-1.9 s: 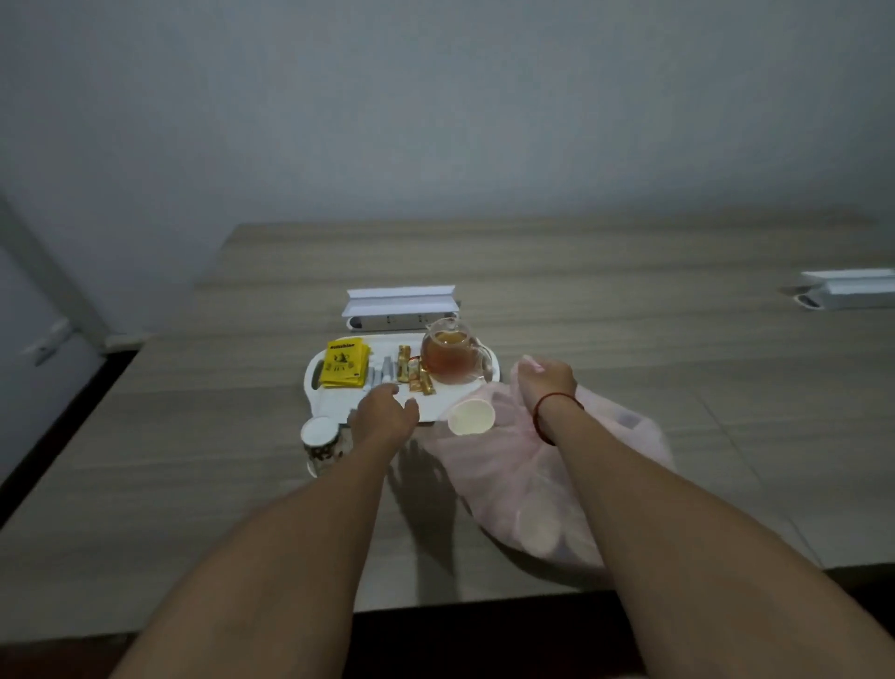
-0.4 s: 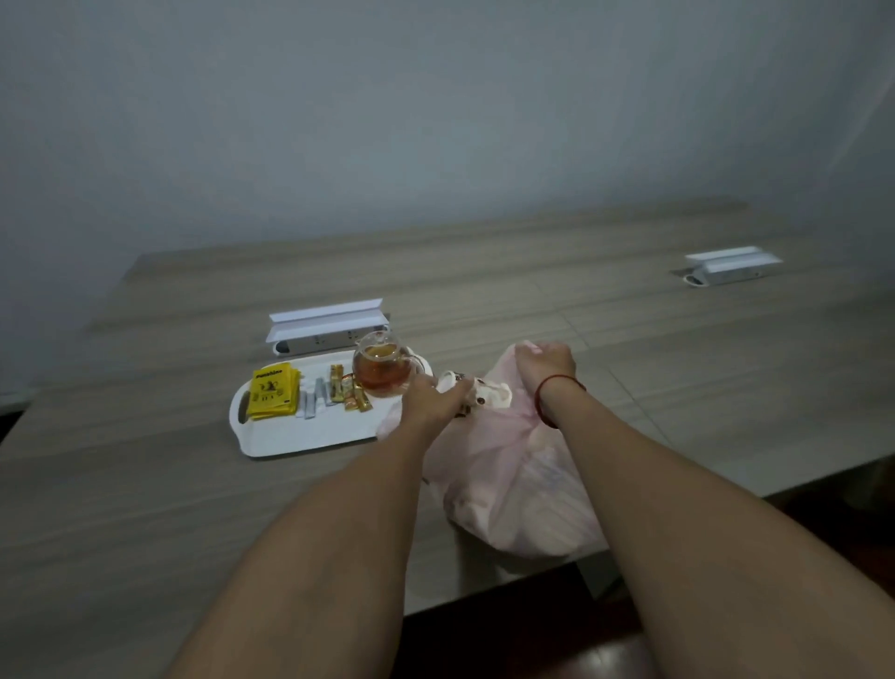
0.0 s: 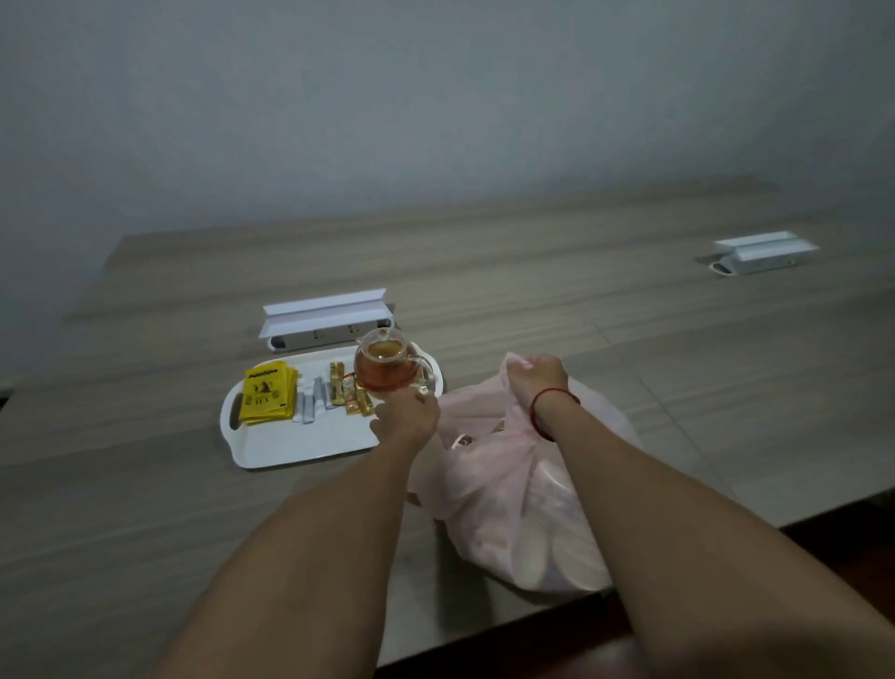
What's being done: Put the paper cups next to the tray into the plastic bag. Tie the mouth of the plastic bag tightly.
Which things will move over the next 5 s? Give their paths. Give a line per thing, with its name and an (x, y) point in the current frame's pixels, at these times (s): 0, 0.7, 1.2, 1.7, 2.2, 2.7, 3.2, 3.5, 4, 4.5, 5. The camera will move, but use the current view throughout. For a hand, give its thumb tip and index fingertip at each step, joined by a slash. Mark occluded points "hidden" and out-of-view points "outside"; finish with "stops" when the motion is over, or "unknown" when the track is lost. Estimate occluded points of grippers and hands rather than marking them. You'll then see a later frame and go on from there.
pink plastic bag: (517, 483) (509, 477) (513, 477) (523, 475) (536, 489) (421, 476) (386, 461) (369, 468) (378, 478) (381, 489) (387, 470)
coffee-bean patterned paper cup: (464, 444) (415, 471) (427, 467) (456, 464) (491, 481) (405, 430) hidden hidden hidden hidden hidden
left hand: (423, 393)/(423, 407) (382, 438)/(382, 447) (425, 440)/(417, 460) (418, 424)/(407, 423) (430, 425)/(407, 412) (219, 404)/(216, 415) (229, 397)/(230, 403) (225, 387)/(231, 400) (198, 386)/(214, 420) (301, 402)/(291, 438) (236, 420)/(248, 429)
right hand: (518, 364)/(513, 375) (483, 399)/(476, 407) (486, 403)/(479, 416) (517, 383)/(514, 389) (595, 336)/(591, 343) (559, 356)/(573, 351) (408, 368)/(493, 376) (377, 356)/(436, 362) (504, 356)/(482, 373) (404, 376)/(427, 398) (475, 376)/(470, 386)

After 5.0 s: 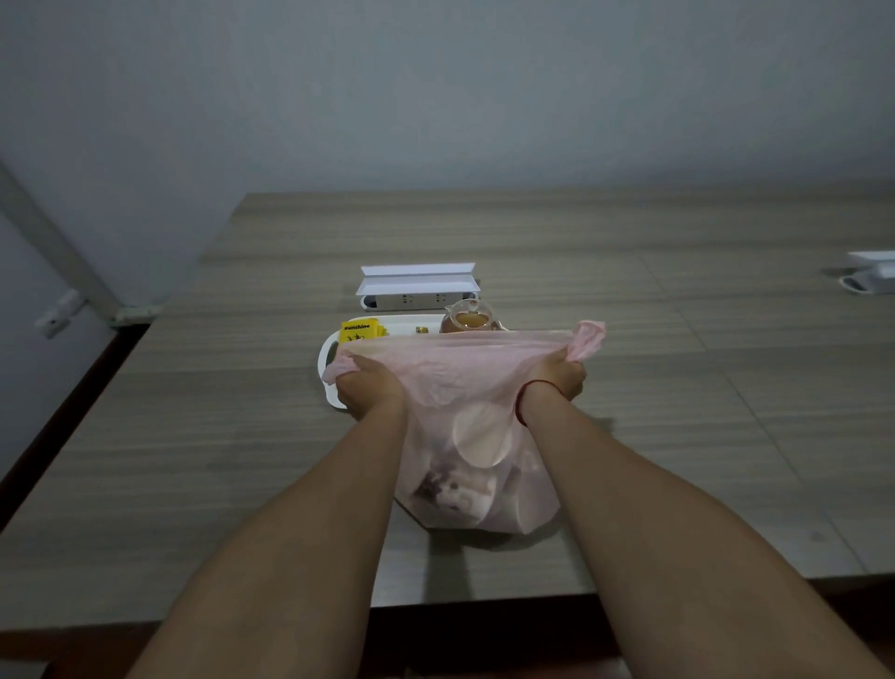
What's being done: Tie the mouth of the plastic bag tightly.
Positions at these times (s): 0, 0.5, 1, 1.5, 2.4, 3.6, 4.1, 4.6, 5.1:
pink plastic bag: (468, 427) (473, 439) (482, 449) (478, 450) (474, 442) (470, 466) (470, 466) (465, 470) (471, 464)
left hand: (345, 358)/(350, 369) (385, 344)/(379, 351) (458, 389)/(416, 390) (371, 369)/(378, 376) (372, 347)/(395, 348) (440, 377)/(455, 392) (468, 391)/(476, 390) (471, 389)/(464, 389) (467, 372)/(476, 376)
right hand: (565, 353)/(556, 363) (556, 325)/(542, 352) (562, 342)/(565, 366) (555, 364)/(548, 380) (553, 386)/(550, 382) (489, 369)/(470, 390) (473, 388)/(466, 382) (439, 372)/(443, 389) (501, 350)/(485, 377)

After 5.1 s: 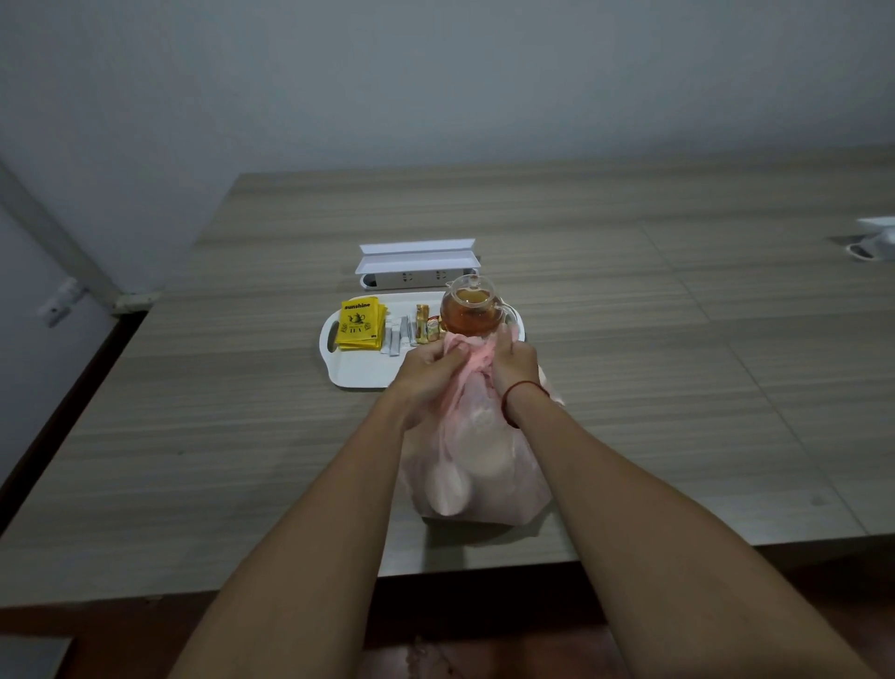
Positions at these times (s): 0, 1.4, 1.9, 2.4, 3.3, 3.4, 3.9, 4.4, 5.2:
left hand: (469, 346)/(479, 351) (434, 359)/(436, 377) (448, 348)/(449, 358) (426, 347)/(446, 349) (429, 350)/(447, 375) (417, 351)/(442, 371) (430, 348)/(451, 366) (416, 345)/(429, 360) (439, 350)/(466, 359)
right hand: (502, 323)/(487, 351) (535, 337)/(511, 352) (464, 357)/(465, 366) (467, 368)/(468, 379) (489, 363)/(491, 376) (483, 355)/(484, 371) (482, 351)/(468, 365) (473, 351)/(469, 374) (470, 351)/(469, 370)

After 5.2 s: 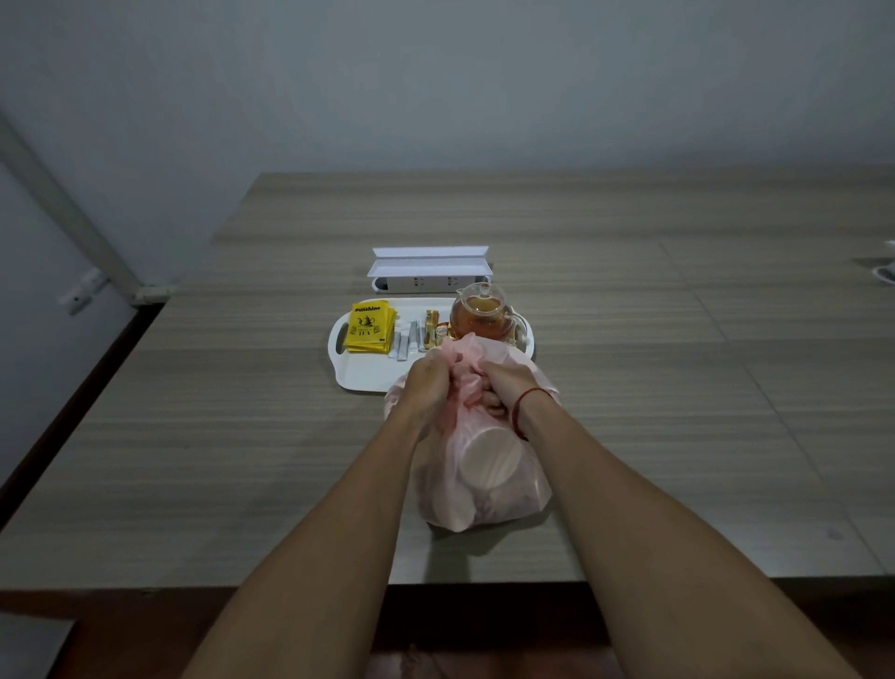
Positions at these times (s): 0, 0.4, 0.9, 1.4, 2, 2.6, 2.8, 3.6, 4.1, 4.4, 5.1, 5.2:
pink plastic bag: (475, 434) (474, 437) (474, 438) (473, 435) (472, 436) (480, 430) (475, 434) (461, 439) (449, 452) (464, 446) (456, 438) (458, 441)
left hand: (445, 358)/(472, 368) (471, 366)/(459, 357) (458, 362)/(462, 358) (464, 360)/(468, 367) (448, 356)/(462, 364) (444, 344)/(465, 371) (466, 381)/(468, 363) (450, 350)/(454, 354) (440, 360)/(439, 368) (467, 365)/(468, 370) (395, 370)/(361, 378) (394, 375)/(370, 410)
right hand: (477, 361)/(475, 380) (477, 369)/(477, 380) (464, 348)/(468, 371) (466, 362)/(461, 368) (449, 351)/(458, 377) (482, 345)/(472, 366) (481, 345)/(472, 365) (465, 344)/(457, 351) (453, 351)/(447, 361) (472, 348)/(468, 358) (523, 359)/(527, 387) (507, 366)/(520, 397)

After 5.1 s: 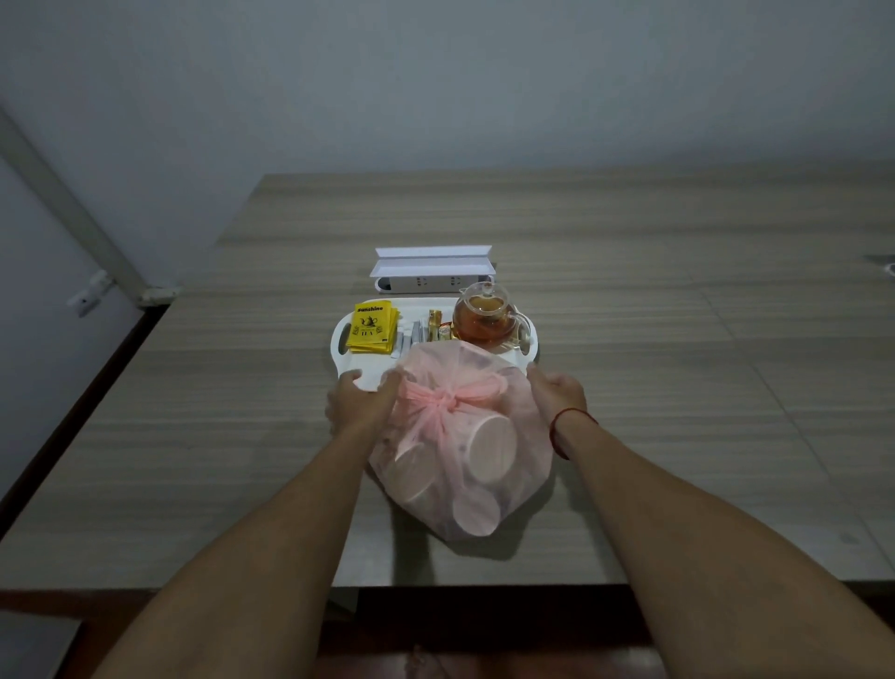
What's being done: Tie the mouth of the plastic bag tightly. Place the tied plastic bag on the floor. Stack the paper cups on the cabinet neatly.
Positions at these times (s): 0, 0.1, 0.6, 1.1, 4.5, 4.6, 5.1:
pink plastic bag: (459, 440) (462, 444) (442, 444) (168, 581) outside stops
left hand: (397, 371)/(363, 378) (396, 375)/(372, 411) (366, 403)/(349, 432) outside unknown
right hand: (527, 359)/(531, 387) (510, 366)/(524, 398) (484, 389)/(522, 414) (102, 566)/(229, 509) unknown

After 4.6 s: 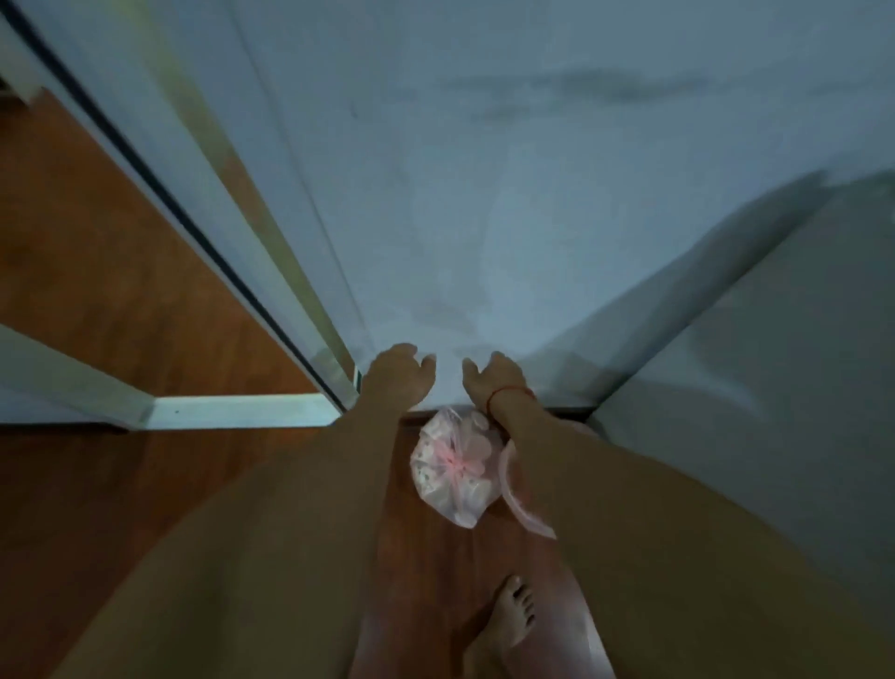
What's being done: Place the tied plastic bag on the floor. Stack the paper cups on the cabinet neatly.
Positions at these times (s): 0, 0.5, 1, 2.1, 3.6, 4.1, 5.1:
left hand: (431, 355)/(411, 351) outside/(756, 151) outside outside outside outside unknown
right hand: (465, 358)/(494, 361) outside unknown

